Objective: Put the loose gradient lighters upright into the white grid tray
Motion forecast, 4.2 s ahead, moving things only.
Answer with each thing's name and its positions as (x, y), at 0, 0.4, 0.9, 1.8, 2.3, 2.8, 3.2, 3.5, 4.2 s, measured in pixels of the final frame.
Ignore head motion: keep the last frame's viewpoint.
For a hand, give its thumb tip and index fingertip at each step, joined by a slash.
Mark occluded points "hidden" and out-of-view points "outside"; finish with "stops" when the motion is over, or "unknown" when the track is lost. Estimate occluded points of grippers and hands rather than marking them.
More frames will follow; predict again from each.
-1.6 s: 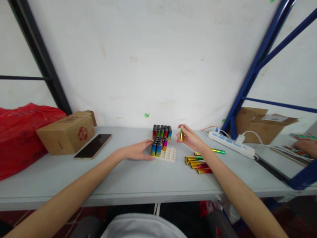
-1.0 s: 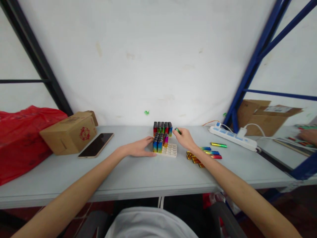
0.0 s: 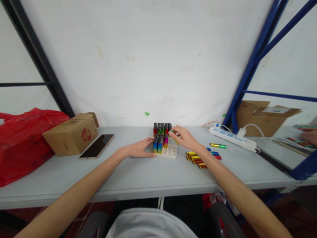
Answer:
green-gold gradient lighter: (175, 134) (167, 145) stops
right hand: (169, 133)/(172, 137) (166, 141)/(169, 144) (163, 145)/(172, 147) (189, 152)/(186, 143) (185, 147)/(185, 139) (186, 147)/(183, 140) (182, 149)/(180, 140) (183, 148)/(180, 138) (206, 142)/(206, 142)

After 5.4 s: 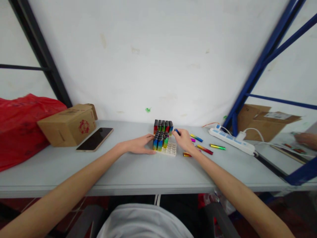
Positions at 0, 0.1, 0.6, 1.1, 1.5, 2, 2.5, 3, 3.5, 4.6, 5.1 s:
blue-gold gradient lighter: (178, 132) (178, 132) (176, 132) (166, 143) stops
pink-gold gradient lighter: hidden hidden hidden hidden hidden hidden (187, 138) (187, 137) (181, 129) (177, 133) (177, 130)
right hand: (172, 130)/(178, 137) (171, 130)/(177, 138) (170, 129)/(171, 132) (167, 141)/(170, 142) (167, 142)/(170, 142) (171, 137)/(180, 141) (190, 143)/(187, 140) (189, 139)/(187, 139) (182, 123)/(180, 123) (169, 131)/(176, 139) (172, 128)/(173, 133)

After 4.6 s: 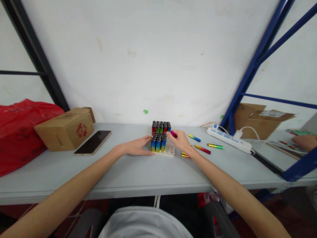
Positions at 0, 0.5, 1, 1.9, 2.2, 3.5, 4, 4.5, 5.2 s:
pink-gold gradient lighter: (174, 134) (173, 131) (164, 144) (157, 147) stops
blue-gold gradient lighter: (195, 138) (195, 138) (195, 138) (194, 137) (194, 137) (174, 135) (174, 135) (172, 137) (166, 140)
right hand: (167, 132)/(174, 139) (169, 129)/(171, 134) (163, 142)/(167, 144) (170, 135)/(176, 140) (192, 138)/(194, 138) (168, 133)/(174, 141) (167, 134)/(173, 140) (168, 132)/(170, 137) (165, 139)/(165, 137)

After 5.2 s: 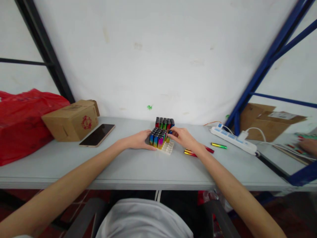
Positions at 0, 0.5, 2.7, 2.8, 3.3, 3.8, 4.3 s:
pink-gold gradient lighter: (194, 149) (194, 149) (175, 131) (175, 131) (175, 132) (176, 128) (168, 138)
right hand: (168, 135)/(168, 134) (177, 127)/(179, 129) unknown

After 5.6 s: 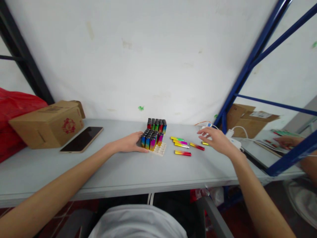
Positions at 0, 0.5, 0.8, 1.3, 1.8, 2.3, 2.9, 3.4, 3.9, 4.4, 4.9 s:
pink-gold gradient lighter: (180, 142) (180, 142) (181, 139) (173, 119) (172, 130) (171, 132) (166, 138) (160, 141) stops
green-gold gradient lighter: (177, 139) (177, 139) (177, 139) (177, 139) hidden hidden hidden hidden hidden (175, 138) (176, 128)
right hand: (200, 136)/(197, 135) (185, 143)/(183, 143) (184, 139)/(184, 137) (168, 116)/(170, 122) (166, 129)/(171, 135) (165, 131)/(170, 137) (162, 133)/(164, 135) (159, 142)/(161, 140) (166, 132)/(170, 139) (180, 141)/(180, 139) (177, 122)/(176, 123)

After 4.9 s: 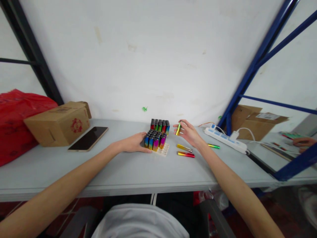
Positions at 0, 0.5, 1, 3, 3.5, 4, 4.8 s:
green-gold gradient lighter: (179, 129) (181, 130) (176, 132) (163, 143) stops
green-gold gradient lighter: (213, 146) (213, 146) (213, 146) hidden (208, 136) (175, 121) hidden
right hand: (180, 123)/(179, 123) (175, 127)/(180, 134) (170, 130)/(176, 137) (195, 137)/(195, 138) (204, 139)/(207, 138) (174, 121)/(171, 124) unknown

